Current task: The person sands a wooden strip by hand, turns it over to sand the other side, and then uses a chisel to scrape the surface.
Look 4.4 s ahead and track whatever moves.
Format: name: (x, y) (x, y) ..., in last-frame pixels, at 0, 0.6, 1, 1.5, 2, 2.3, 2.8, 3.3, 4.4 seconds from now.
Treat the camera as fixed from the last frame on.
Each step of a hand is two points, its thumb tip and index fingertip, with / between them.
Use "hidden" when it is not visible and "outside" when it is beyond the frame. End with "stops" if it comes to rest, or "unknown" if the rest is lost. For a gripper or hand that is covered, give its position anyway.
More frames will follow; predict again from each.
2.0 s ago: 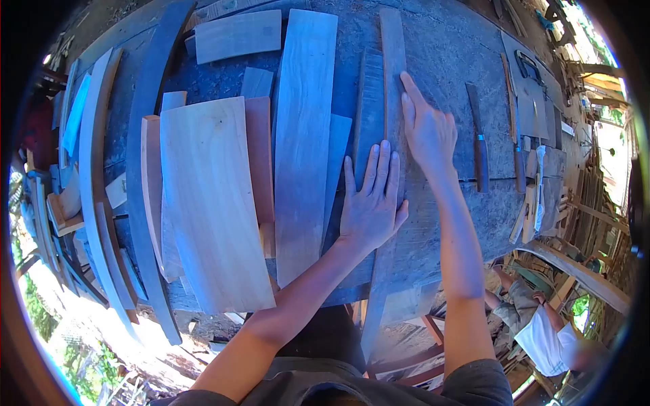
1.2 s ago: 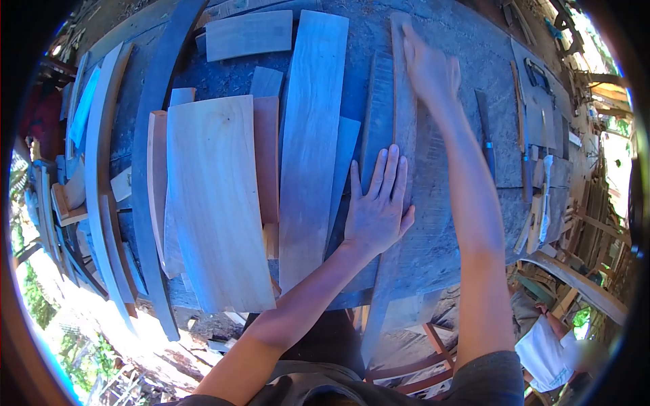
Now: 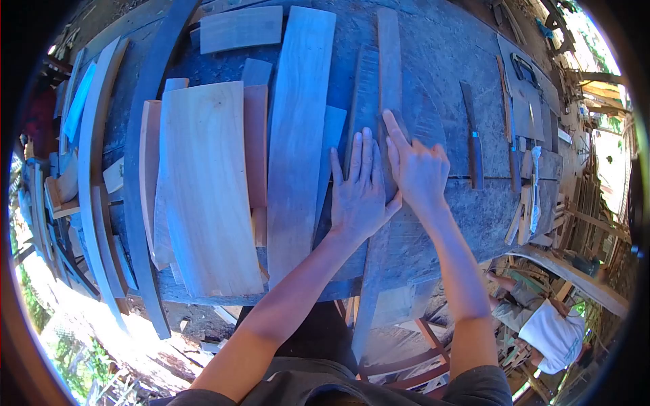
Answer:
folded dark sandpaper: hidden hidden hidden hidden hidden hidden (394, 64) hidden (404, 123)
right hand: (393, 131)/(391, 106) (384, 81)/(385, 56) (393, 118)/(396, 93) (395, 88)/(397, 67) (394, 91)/(395, 74) (396, 66)/(400, 47) (385, 73)/(385, 54) (380, 54)/(379, 41) (397, 139)/(400, 117)

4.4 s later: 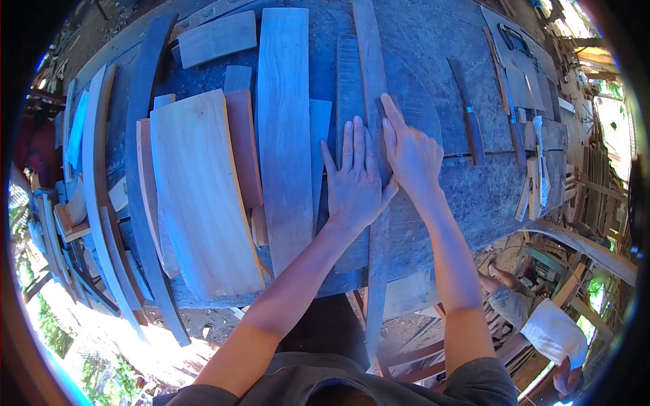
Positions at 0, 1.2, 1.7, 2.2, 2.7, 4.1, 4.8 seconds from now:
long narrow wooden strip: (382, 160) hidden (383, 176) (391, 187) (391, 186) hidden (388, 142)
folded dark sandpaper: (391, 107) (383, 139) (390, 298) (400, 281) (428, 207) (380, 82) (368, 26)
right hand: (385, 124)/(386, 101) (385, 153)/(390, 125) (386, 305)/(402, 288) (394, 291)/(409, 272) (420, 215)/(449, 194) (381, 93)/(391, 71) (368, 35)/(373, 19)

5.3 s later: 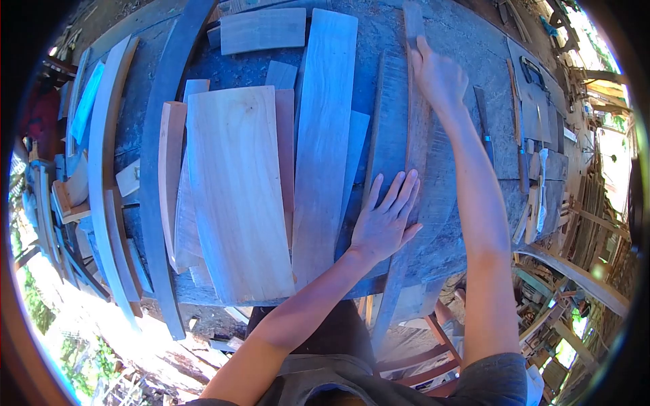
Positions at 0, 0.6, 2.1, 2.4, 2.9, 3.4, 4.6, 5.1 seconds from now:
folded dark sandpaper: (413, 45) (413, 54) hidden hidden (416, 119) hidden hidden hidden
right hand: (414, 55)/(421, 43) (417, 60)/(418, 43) (421, 117)/(431, 98) (422, 136)/(431, 115) (416, 133)/(424, 120) (418, 111)/(426, 95) (419, 59)/(427, 51) (420, 75)/(428, 63)

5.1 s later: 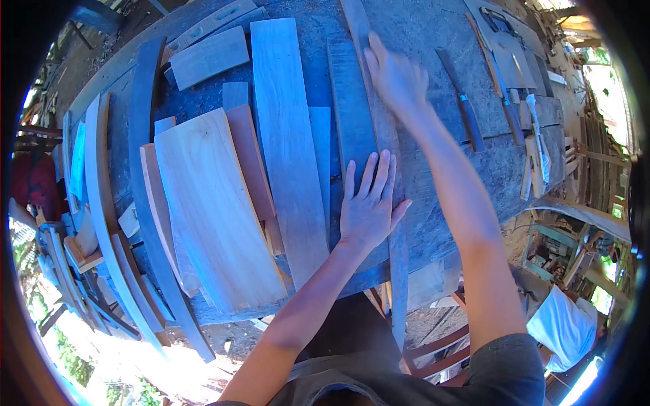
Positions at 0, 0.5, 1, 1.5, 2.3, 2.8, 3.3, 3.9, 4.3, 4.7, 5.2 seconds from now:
long narrow wooden strip: hidden (388, 146) (389, 142) (396, 161) (404, 154) (387, 131) (395, 151) (395, 151) (387, 142) (389, 136) (388, 135)
folded dark sandpaper: hidden hidden (397, 71) (402, 276) (419, 242) (413, 247) (412, 205) (401, 138) (390, 124) (365, 41) (364, 38)
right hand: (368, 53)/(374, 39) (371, 86)/(379, 65) (400, 82)/(410, 65) (395, 283)/(406, 272) (410, 249)/(425, 238) (423, 241)/(423, 241) (421, 193)/(413, 191) (399, 146)/(400, 121) (390, 142)/(386, 116) (370, 51)/(370, 34) (368, 47)/(369, 30)

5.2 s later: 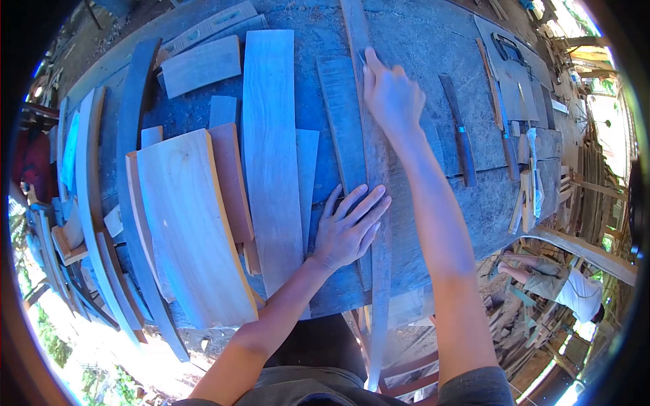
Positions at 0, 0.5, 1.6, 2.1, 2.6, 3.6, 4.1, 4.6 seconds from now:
folded dark sandpaper: (365, 59) (379, 66) hidden hidden (388, 136) (385, 147) (380, 144) (389, 159)
right hand: (367, 70)/(371, 50) (394, 80)/(393, 51) (365, 86)/(362, 68) (364, 91)/(361, 72) (380, 144)/(378, 117) (375, 155)/(373, 130) (369, 153)/(367, 129) (380, 178)/(379, 153)

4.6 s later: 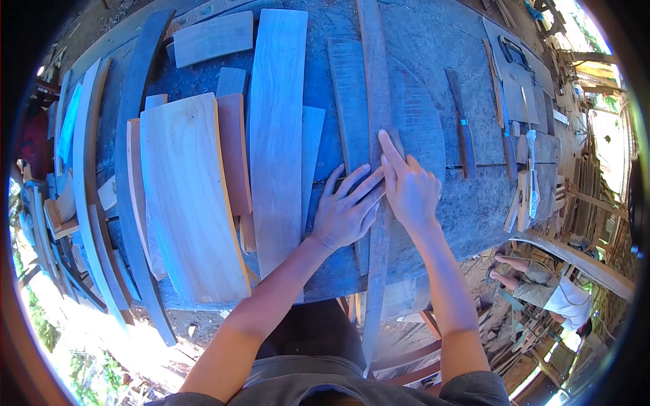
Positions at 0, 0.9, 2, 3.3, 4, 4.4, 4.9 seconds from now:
long narrow wooden strip: (379, 152) (381, 146) (391, 160) (384, 150) stops
folded dark sandpaper: (393, 142) (433, 181) (407, 266) (385, 275) (402, 149) (396, 73) (398, 66)
right hand: (384, 160)/(384, 135) (425, 186)/(446, 168) (403, 278)/(406, 261) (382, 287)/(390, 269) (391, 163)/(403, 138) (384, 78)/(391, 62) (382, 76)/(393, 61)

